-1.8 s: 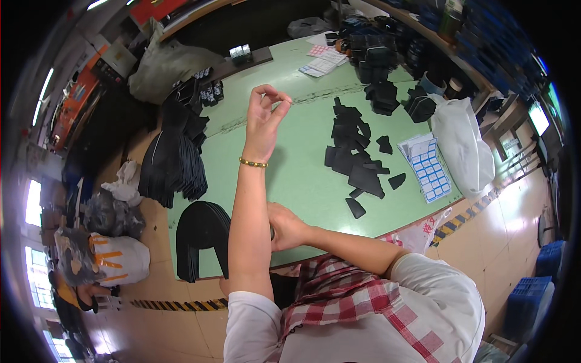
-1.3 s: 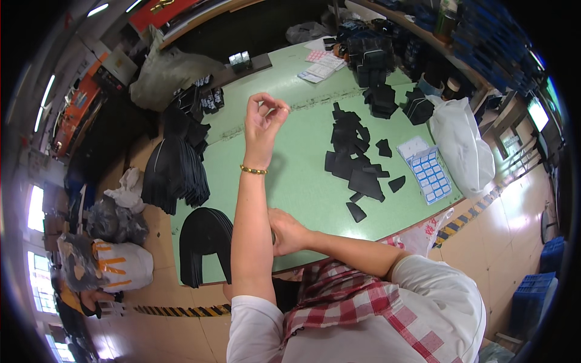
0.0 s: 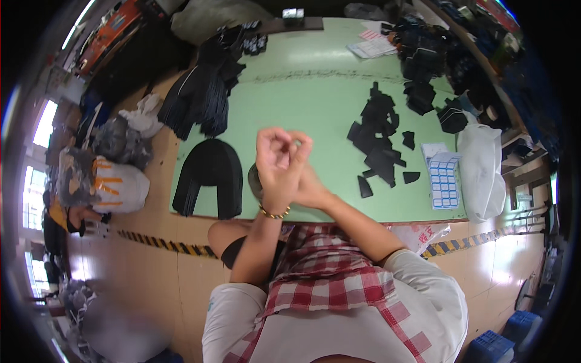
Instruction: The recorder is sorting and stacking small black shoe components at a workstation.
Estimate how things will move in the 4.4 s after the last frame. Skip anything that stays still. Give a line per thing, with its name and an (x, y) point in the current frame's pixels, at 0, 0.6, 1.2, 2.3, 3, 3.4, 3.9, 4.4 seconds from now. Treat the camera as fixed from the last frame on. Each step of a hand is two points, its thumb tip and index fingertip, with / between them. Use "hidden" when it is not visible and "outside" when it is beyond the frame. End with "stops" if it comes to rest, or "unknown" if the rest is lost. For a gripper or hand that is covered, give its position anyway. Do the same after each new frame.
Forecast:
left hand: (310, 149)/(289, 139) (318, 195)/(308, 198) (317, 195)/(308, 200) (317, 193)/(310, 195) (332, 197)/(320, 186) (322, 185)/(318, 179) (323, 184)/(322, 180) (306, 174)/(308, 186)
right hand: (272, 189)/(273, 158) (330, 193)/(325, 184) (326, 192)/(322, 185) (327, 190)/(324, 183) (328, 190)/(335, 177) (328, 185)/(334, 174) (334, 181)/(333, 176) (356, 161)/(354, 180)

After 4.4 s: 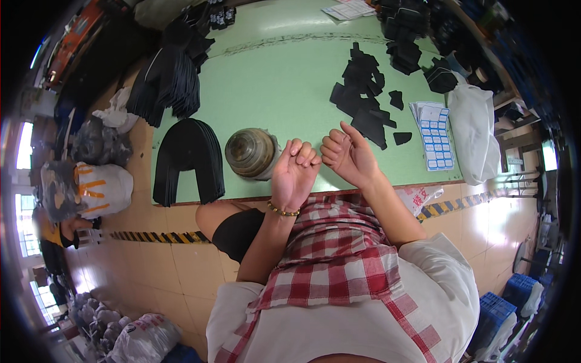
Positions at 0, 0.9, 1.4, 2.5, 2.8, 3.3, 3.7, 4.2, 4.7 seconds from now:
round ridged mallet weight: (252, 153) (252, 153) (258, 152) (241, 125) stops
large black panel piece: (370, 127) (370, 127) (363, 123) (324, 166) (310, 156) (309, 161) (296, 158) hidden hidden
large black panel piece: hidden hidden hidden (363, 111) (361, 109) (340, 114) (308, 163) (303, 161) (295, 155)
large black panel piece: (341, 96) (341, 96) (341, 96) (341, 96) (341, 96) (341, 96) (344, 96) (333, 109) (316, 160)
left hand: (290, 141)/(292, 155) (297, 150)/(298, 156) (275, 161)/(271, 146) (293, 159)/(330, 162) (291, 158)/(312, 141) (290, 162)/(308, 144) (280, 157)/(307, 143) (285, 156)/(306, 142) (295, 158)/(317, 149)
right hand: (343, 123)/(343, 144) (345, 127)/(346, 150) (357, 145)/(364, 121) (344, 172)/(334, 142) (353, 124)/(366, 111) (356, 116)/(356, 113) (344, 113)/(353, 101) (351, 112)/(352, 108) (325, 146)/(324, 144)

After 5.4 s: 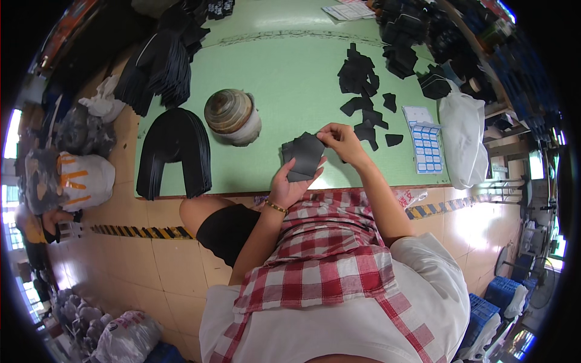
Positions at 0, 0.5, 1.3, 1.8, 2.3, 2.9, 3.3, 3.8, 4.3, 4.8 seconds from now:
large black panel piece: (306, 155) (303, 158) (300, 156) (296, 154) (388, 68) hidden hidden hidden hidden hidden
small black curved piece: (346, 151) (346, 151) (346, 151) (346, 151) (346, 151) (346, 151) (346, 151) (346, 151) (320, 156) (310, 157)
right hand: (318, 136)/(319, 138) (316, 140)/(317, 141) (333, 109)/(331, 93) (306, 153)/(309, 159) (393, 68)/(392, 70) (416, 57)/(429, 57) (382, 128)/(383, 123) (363, 139)/(368, 128) (328, 158)/(327, 155) (339, 150)/(346, 142)

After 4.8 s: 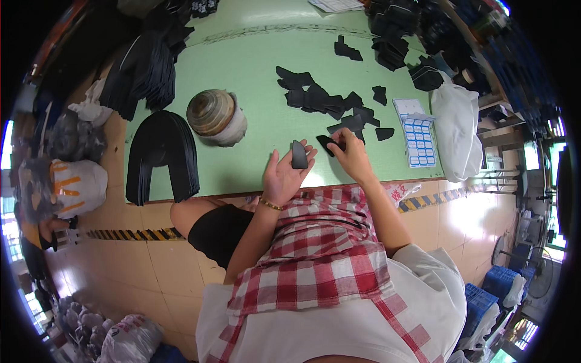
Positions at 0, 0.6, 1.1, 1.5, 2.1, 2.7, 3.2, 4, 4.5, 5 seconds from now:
small black curved piece: (327, 144) (296, 153) (300, 154) (297, 158) (302, 157) hidden hidden hidden hidden hidden
small black curved piece: (385, 133) (385, 133) (386, 137) (378, 156) (334, 151) (300, 158) (296, 158) hidden hidden hidden
small black notched piece: (379, 94) (379, 94) (379, 94) (379, 94) (379, 94) (378, 93) (375, 101) (300, 151) (298, 154) (298, 158)
left hand: (274, 149)/(304, 142) (271, 150)/(297, 140) (276, 148)/(303, 140) (275, 151)/(303, 145) (280, 147)/(310, 145) (288, 152)/(309, 146) (287, 153)/(307, 146) (296, 156)/(307, 146) (289, 153)/(307, 145) (286, 153)/(304, 146)
right hand: (329, 146)/(336, 138) (363, 132)/(363, 120) (383, 139)/(389, 134) (380, 147)/(382, 139) (339, 146)/(337, 143) (371, 95)/(388, 97) (371, 106)/(368, 108) (327, 154)/(319, 145) (314, 148)/(316, 145) (341, 128)/(349, 116)

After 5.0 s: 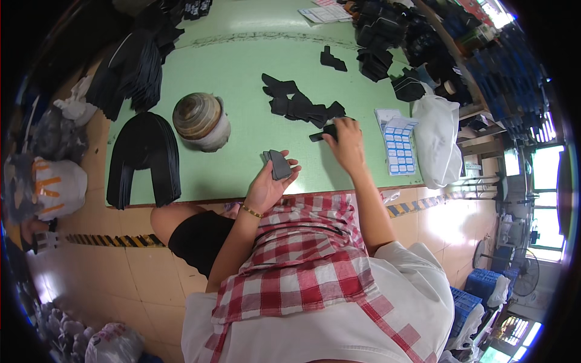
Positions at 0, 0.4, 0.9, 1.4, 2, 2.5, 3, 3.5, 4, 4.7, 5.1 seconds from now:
black T-shaped piece: (321, 135) (326, 134) (307, 151) stops
black T-shaped piece: hidden hidden (333, 133) (333, 132) (344, 147) stops
right hand: (323, 136)/(331, 125) (333, 147)/(346, 134) (337, 137)/(346, 131) (341, 130)/(339, 129) (285, 161)/(290, 158) (342, 124)/(333, 105) (341, 116)/(344, 123) (299, 149)/(301, 147) (300, 139)/(299, 128) (298, 167)/(303, 161) (368, 171)/(365, 160)

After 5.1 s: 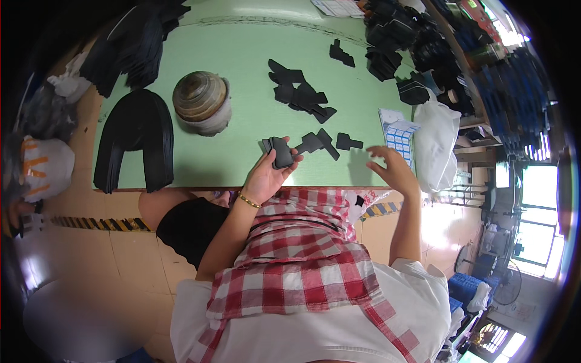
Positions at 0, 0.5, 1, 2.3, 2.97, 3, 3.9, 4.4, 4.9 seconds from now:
black T-shaped piece: (309, 143) (341, 141) (354, 149) stops
black T-shaped piece: (348, 142) (374, 136) stops
right hand: (368, 170)/(365, 158) (344, 153)/(342, 138) (329, 104)/(323, 92) (310, 130)/(312, 126) (309, 118)/(317, 106) (310, 121)/(318, 109) (316, 141)/(312, 141) (307, 133)/(315, 125) (305, 144)/(305, 135)

